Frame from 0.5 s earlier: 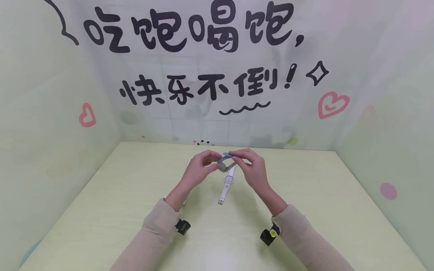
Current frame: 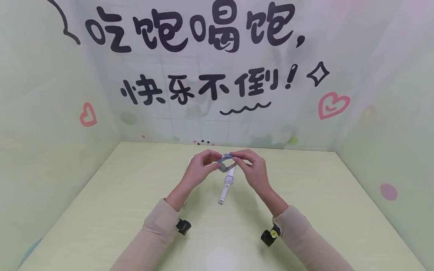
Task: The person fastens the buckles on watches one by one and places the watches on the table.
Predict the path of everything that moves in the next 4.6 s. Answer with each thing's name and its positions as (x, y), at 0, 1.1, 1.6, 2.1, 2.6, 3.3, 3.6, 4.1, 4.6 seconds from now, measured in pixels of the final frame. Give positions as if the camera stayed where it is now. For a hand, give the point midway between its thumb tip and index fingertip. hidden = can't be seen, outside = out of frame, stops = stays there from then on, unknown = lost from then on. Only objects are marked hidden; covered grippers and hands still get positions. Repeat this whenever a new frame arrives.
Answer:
right hand: (226, 156) (223, 161) (222, 163) (222, 164) (223, 162) (223, 159) (222, 161) (221, 162) (224, 157)

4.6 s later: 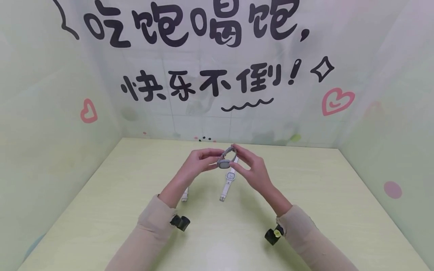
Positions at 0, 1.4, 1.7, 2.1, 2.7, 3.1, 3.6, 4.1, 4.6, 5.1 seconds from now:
gray-blue wristwatch: (227, 157) (225, 159) (222, 160) (219, 157) (214, 158) (212, 160) (211, 163) (211, 165) (211, 167) (210, 171)
left hand: (216, 155) (213, 158) (211, 159) (207, 157) (204, 158) (201, 160) (201, 163) (202, 165) (201, 168) (201, 171)
right hand: (225, 154) (223, 156) (220, 157) (218, 154) (214, 156) (211, 158) (210, 161) (209, 163) (209, 165) (209, 168)

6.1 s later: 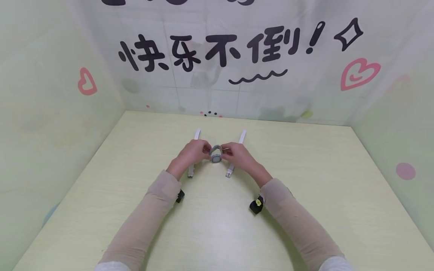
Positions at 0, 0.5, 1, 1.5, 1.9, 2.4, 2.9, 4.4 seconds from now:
white wristwatch: (232, 166) (232, 166) (232, 166) (232, 166) (232, 166) (232, 166) (232, 166) (232, 154)
left hand: (206, 153) (205, 152) (207, 151) (211, 150) (216, 150) (221, 152) (225, 155) (229, 171)
right hand: (214, 152) (217, 149) (221, 147) (225, 145) (227, 144) (231, 143) stops

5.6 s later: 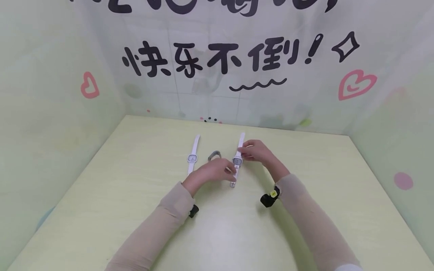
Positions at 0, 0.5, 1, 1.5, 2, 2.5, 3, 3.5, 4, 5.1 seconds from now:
white wristwatch: (237, 160) (242, 153) (240, 151) (239, 150) (238, 149) (238, 149) (241, 149) (241, 146) (239, 145) (238, 148)
left hand: (230, 177) (232, 176) (236, 171) (236, 158) (232, 151) (223, 144) (227, 145) (222, 140) (215, 134) (211, 130)
right hand: (234, 149) (238, 142) (238, 139) (237, 139) (235, 139) (236, 139) (241, 132) (245, 127) (244, 127) (239, 133)

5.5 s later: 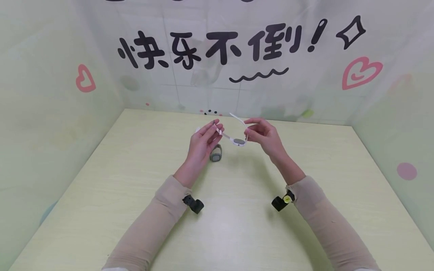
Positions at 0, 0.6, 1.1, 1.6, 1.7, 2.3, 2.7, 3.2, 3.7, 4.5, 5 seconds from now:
white wristwatch: (239, 142) (238, 142) (238, 143) (239, 144) (239, 144) (239, 144) (239, 146) (240, 148) stops
left hand: (210, 123) (211, 124) (211, 123) (213, 125) (213, 125) (214, 125) (216, 127) (218, 129) (220, 130) (221, 131) (223, 132)
right hand: (240, 126) (239, 128) (237, 129) (237, 130) (237, 130) (237, 131) (236, 133) (236, 134) (235, 134) (235, 139) (236, 137)

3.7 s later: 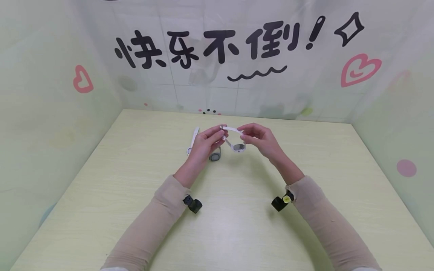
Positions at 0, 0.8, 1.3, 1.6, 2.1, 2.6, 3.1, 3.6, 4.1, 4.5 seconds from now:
left hand: (218, 129) (220, 130) (222, 131) (222, 131) (224, 133) (227, 134) (230, 136) (233, 137) (234, 136) (234, 139)

